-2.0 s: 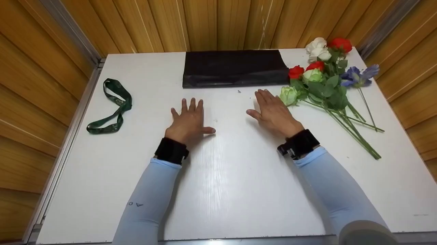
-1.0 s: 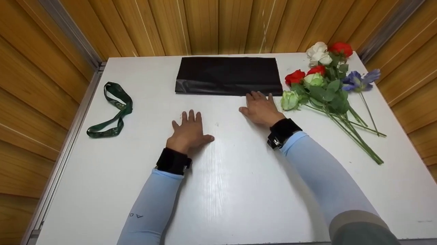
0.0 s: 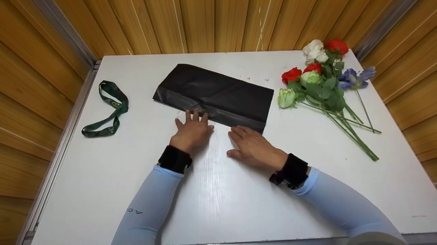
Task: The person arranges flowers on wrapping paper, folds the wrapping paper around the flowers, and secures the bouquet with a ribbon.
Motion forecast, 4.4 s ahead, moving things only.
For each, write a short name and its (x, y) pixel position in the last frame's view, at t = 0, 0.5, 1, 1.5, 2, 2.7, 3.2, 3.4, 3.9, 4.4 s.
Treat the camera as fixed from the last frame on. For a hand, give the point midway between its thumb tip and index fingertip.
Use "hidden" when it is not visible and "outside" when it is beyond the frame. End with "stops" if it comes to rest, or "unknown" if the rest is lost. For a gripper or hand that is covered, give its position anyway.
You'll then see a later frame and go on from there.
black wrapping paper: (214, 97) (216, 101) (216, 102) (217, 102) (223, 103) (205, 117) (206, 118) (207, 122) (212, 123) (221, 119)
left hand: (212, 122) (215, 119) (216, 123) (217, 123) (217, 117) (151, 93) (145, 110) (143, 115) (184, 129) (190, 127)
right hand: (233, 145) (258, 113) (265, 110) (261, 112) (249, 116) (228, 155) (247, 137) (252, 136) (259, 130) (268, 128)

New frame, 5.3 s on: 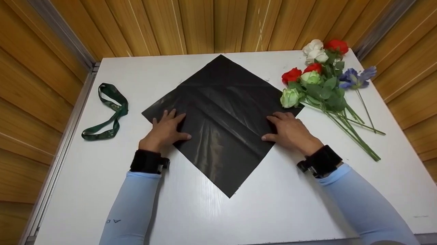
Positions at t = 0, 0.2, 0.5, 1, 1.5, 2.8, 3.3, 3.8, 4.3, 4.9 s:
pale green rose with bare stem: (313, 106) (313, 106) (313, 106) (313, 106) (313, 106) (313, 106) (313, 106) (313, 97) (318, 81) (301, 91)
red rose with leafy stem: (307, 93) (307, 93) (307, 93) (307, 93) (307, 93) (307, 93) (307, 93) (307, 86) (313, 79) (295, 87)
right hand: (270, 129) (270, 129) (270, 129) (270, 129) (271, 129) (332, 118) (350, 131) (338, 119) (328, 107) (312, 115)

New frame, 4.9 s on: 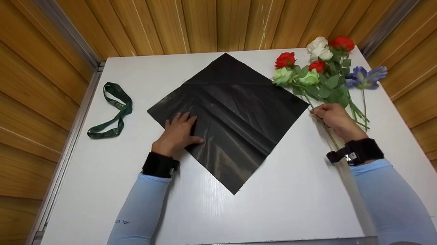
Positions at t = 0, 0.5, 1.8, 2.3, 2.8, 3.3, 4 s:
pale green rose with bare stem: (305, 89) (309, 80) (305, 89) (310, 81) (282, 53) (231, 58) (222, 64)
red rose with leafy stem: (299, 85) (303, 75) (296, 83) stops
right hand: (316, 113) (318, 102) (342, 115) (349, 105) (308, 84) (238, 92) (228, 94)

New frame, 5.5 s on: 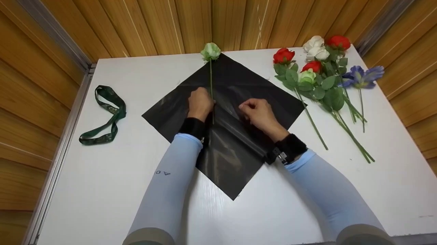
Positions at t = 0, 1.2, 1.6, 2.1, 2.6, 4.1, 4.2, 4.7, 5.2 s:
red rose with leafy stem: (294, 83) (294, 83) (294, 68) (270, 42) (234, 66) (224, 78) stops
left hand: (216, 103) (217, 118) (216, 118) (217, 113) (219, 111) (221, 113) (220, 113) (219, 113) (211, 120)
right hand: (243, 110) (316, 117) (314, 108) (270, 88) (237, 98) (229, 106) (228, 106) (236, 101) (277, 102)

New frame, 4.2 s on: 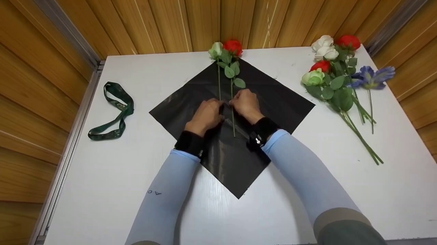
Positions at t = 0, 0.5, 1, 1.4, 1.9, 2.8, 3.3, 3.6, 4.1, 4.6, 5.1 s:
red rose with leafy stem: (335, 91) (335, 91) (335, 91) (335, 91) (335, 91) (336, 90) (339, 82) (343, 67) (278, 53) (255, 72) (247, 74)
left hand: (227, 111) (226, 112) (218, 118) (219, 121) (219, 123) unknown
right hand: (235, 105) (243, 100) (285, 102) (327, 110) (361, 126) (365, 132) (369, 118) (369, 106) (288, 90) (259, 99) (253, 103)

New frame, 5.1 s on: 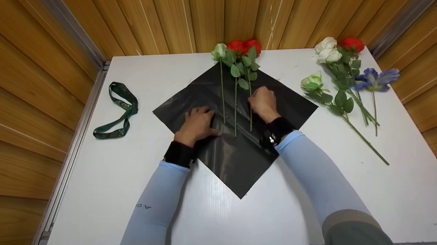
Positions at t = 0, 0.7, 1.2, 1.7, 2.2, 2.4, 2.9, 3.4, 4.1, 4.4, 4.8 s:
pale green rose with leafy stem: (337, 110) (337, 110) (337, 110) (337, 110) (337, 110) (337, 110) (335, 109) (329, 81) (276, 62) (262, 66) (228, 56)
right hand: (255, 104) (254, 101) (255, 99) (277, 104) (346, 120) (361, 127) (362, 131) (353, 110) (268, 108) (251, 110) (254, 113)

